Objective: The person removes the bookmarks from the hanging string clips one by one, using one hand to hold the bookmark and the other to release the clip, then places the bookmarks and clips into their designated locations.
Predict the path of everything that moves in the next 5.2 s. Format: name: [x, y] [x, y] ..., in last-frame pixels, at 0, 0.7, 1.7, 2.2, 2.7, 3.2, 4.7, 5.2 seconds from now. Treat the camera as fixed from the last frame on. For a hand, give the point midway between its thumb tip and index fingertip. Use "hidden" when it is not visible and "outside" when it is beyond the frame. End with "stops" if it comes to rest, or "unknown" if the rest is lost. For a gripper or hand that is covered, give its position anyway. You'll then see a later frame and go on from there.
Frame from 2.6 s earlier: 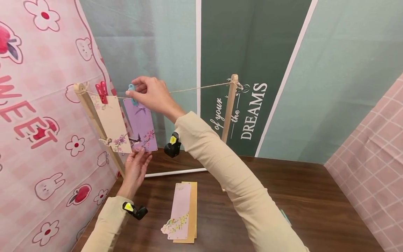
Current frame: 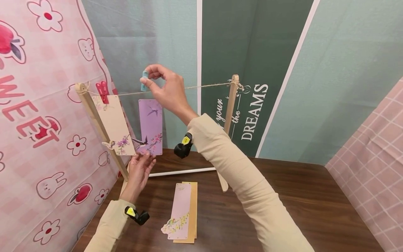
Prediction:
purple bookmark with swallows: [150, 127] [158, 130] [163, 132] [167, 132] [168, 134] [169, 136] [168, 148] [169, 152]
light blue clothespin: [144, 81] [158, 79] [175, 84] [184, 90] [191, 94] [201, 99] [226, 123] [236, 132]
left hand: [148, 153] [152, 155] [156, 158] [158, 159] [157, 161] [157, 165] [156, 175] [156, 179]
right hand: [144, 75] [159, 73] [177, 79] [188, 88] [195, 94] [204, 98] [231, 123] [240, 133]

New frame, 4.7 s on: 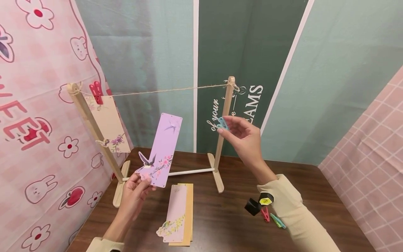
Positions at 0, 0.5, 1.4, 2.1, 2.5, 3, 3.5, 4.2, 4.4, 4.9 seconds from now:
purple bookmark with swallows: [164, 149] [165, 154] [166, 160] [165, 165] [163, 170] [165, 176] [165, 182] [168, 190] [169, 192] [170, 196]
light blue clothespin: [222, 125] [232, 133] [241, 144] [256, 153] [268, 158] [277, 172] [283, 182] [289, 197] [289, 199] [290, 205]
left hand: [151, 177] [152, 181] [151, 188] [151, 194] [151, 200] [154, 205] [155, 211] [159, 220] [160, 220] [163, 224]
right hand: [227, 124] [236, 134] [247, 145] [263, 156] [274, 161] [284, 175] [290, 184] [296, 199] [296, 200] [297, 206]

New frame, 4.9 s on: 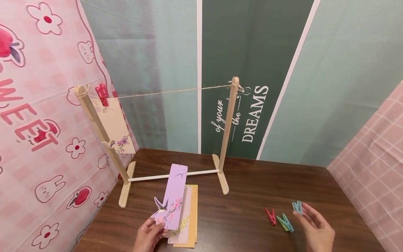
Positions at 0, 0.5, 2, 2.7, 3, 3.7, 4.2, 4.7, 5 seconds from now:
purple bookmark with swallows: [174, 197] [176, 202] [177, 212] stops
light blue clothespin: [297, 208] [299, 213] [298, 224] [295, 227] [295, 229] [295, 230] stops
left hand: [167, 225] [166, 231] [166, 238] [164, 239] [164, 240] [161, 239] [155, 231] [152, 222] [150, 217]
right hand: [304, 209] [305, 215] [305, 228] [303, 232] [301, 234] [305, 231] [306, 220] [305, 209] [302, 203]

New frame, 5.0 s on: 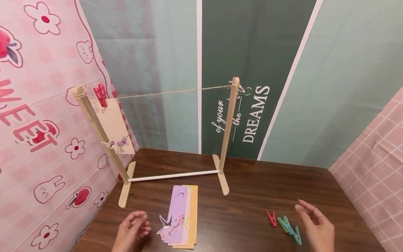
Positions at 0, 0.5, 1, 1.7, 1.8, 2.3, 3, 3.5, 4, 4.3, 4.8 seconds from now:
left hand: [149, 218] [140, 211] [134, 205] [129, 197] [128, 197] [123, 193] [119, 187] [116, 180] [116, 176] [118, 172] [118, 167]
right hand: [303, 205] [301, 195] [297, 187] [289, 175] [286, 173] [273, 166] [256, 153] [236, 145] [223, 139] [217, 135] [209, 129]

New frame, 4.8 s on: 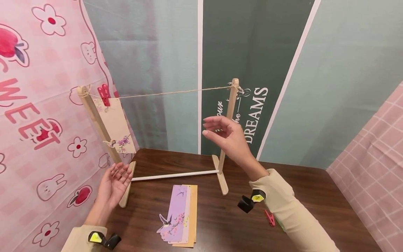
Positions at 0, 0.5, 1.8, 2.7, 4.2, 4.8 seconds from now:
left hand: [120, 165] [121, 161] [120, 154] stops
right hand: [209, 127] [198, 120] [163, 98] [145, 90] [116, 90] [106, 92]

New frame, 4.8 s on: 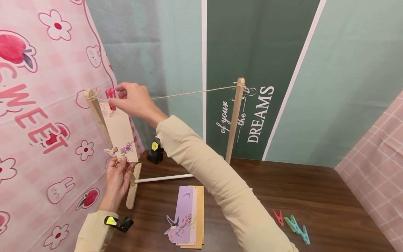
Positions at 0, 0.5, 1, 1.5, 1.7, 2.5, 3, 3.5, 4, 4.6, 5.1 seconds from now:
cream bookmark with purple flowers: [120, 132] [119, 132] [119, 132] [118, 131] [118, 131] [118, 130] [118, 133] [120, 133] [123, 134] [128, 134] [132, 135]
red clothespin: [111, 99] [111, 99] [110, 99] [110, 96] [110, 95] [110, 89] [115, 89] [123, 90] [135, 91] [149, 95] [161, 98]
left hand: [124, 157] [123, 158] [122, 156] [122, 156] [122, 156] [121, 157] [121, 159] [121, 160] [124, 160] [127, 163] [131, 164]
right hand: [112, 95] [109, 95] [109, 96] [107, 94] [107, 93] [110, 85] [115, 85] [124, 85] [135, 84] [149, 89] [161, 93]

